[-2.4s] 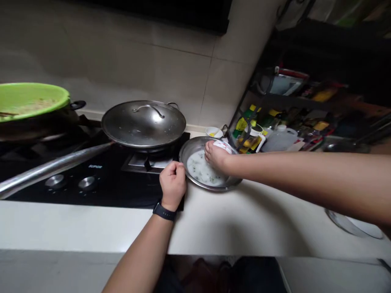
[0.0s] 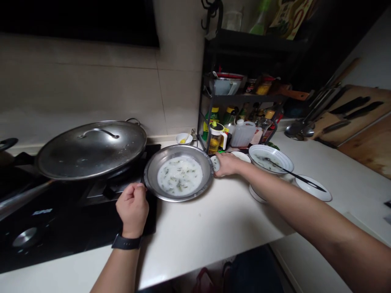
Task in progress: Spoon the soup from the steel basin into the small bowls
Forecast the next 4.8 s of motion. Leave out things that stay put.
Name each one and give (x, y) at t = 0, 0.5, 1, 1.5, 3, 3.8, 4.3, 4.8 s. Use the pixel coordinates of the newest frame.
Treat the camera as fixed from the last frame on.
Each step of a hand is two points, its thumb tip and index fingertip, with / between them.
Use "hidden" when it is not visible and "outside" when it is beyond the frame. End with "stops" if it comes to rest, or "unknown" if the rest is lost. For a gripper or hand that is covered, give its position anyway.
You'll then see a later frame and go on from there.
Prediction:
small white bowl with dark rim: (216, 164) (219, 174) (221, 185) (221, 174) (193, 149) (195, 152) (233, 185) (236, 193)
right hand: (215, 175)/(214, 155) (217, 186)/(217, 163) (221, 200)/(219, 168) (221, 191)/(216, 157) (189, 169)/(177, 164) (199, 168)/(188, 141) (235, 202)/(229, 167) (237, 212)/(231, 177)

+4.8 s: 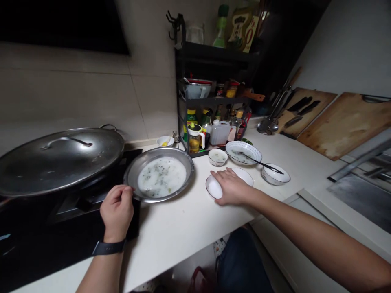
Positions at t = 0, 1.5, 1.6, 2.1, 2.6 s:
small white bowl with dark rim: (216, 186) (234, 179) stops
small white bowl with dark rim: (218, 157) (215, 156) (214, 156) (211, 158) (205, 160)
right hand: (216, 202)/(210, 172) (213, 165)/(216, 150) (213, 165)/(215, 150) (210, 167)/(211, 150) (205, 169)/(202, 148)

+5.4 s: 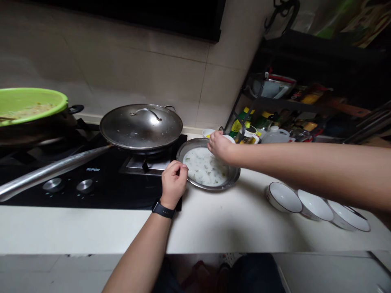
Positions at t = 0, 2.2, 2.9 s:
small white bowl with dark rim: (227, 142) (256, 166) (256, 166)
steel ladle with black handle: (354, 212) hidden (342, 186)

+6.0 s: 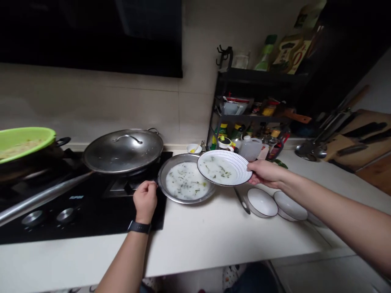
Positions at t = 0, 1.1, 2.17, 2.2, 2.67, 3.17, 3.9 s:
wide blue-and-white patterned bowl: hidden (203, 161) (195, 156) stops

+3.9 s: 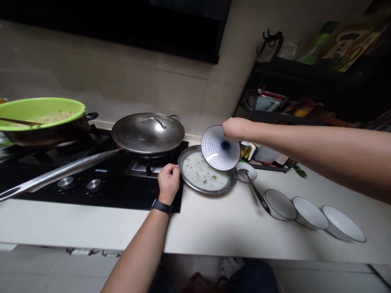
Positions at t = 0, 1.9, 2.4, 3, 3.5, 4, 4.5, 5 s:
wide blue-and-white patterned bowl: (221, 147) (282, 174) (278, 173) (284, 172) stops
steel ladle with black handle: (255, 190) (255, 190) (255, 190) (252, 184) (253, 172) (243, 176) (249, 171) (271, 172)
left hand: (176, 166)/(180, 173) (176, 168)/(176, 172) (175, 168)/(176, 172) (179, 168)/(181, 173) (207, 173)/(207, 182) (205, 174)/(206, 179) stops
right hand: (231, 138)/(228, 135) (291, 180)/(294, 179) (291, 173)/(292, 181) (255, 196)/(250, 192) (265, 173)/(256, 173) (255, 167)/(249, 174) (268, 163)/(268, 167) (291, 168)/(289, 170)

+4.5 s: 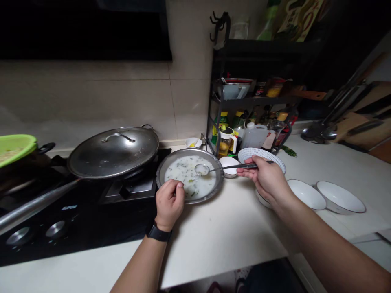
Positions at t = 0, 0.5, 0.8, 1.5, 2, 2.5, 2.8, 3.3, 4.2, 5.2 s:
steel ladle with black handle: (232, 167) (256, 163) (251, 167) (229, 174) (227, 170) (248, 159) (257, 162) (243, 176) (223, 169) (252, 166)
right hand: (249, 155)/(249, 159) (274, 154)/(272, 156) (260, 157)/(262, 163) (236, 183)/(231, 181) (234, 164)/(237, 166) (262, 155)/(266, 155) (267, 156)/(273, 158) (248, 185)/(244, 185) (230, 163)/(233, 165) (260, 162)/(263, 163)

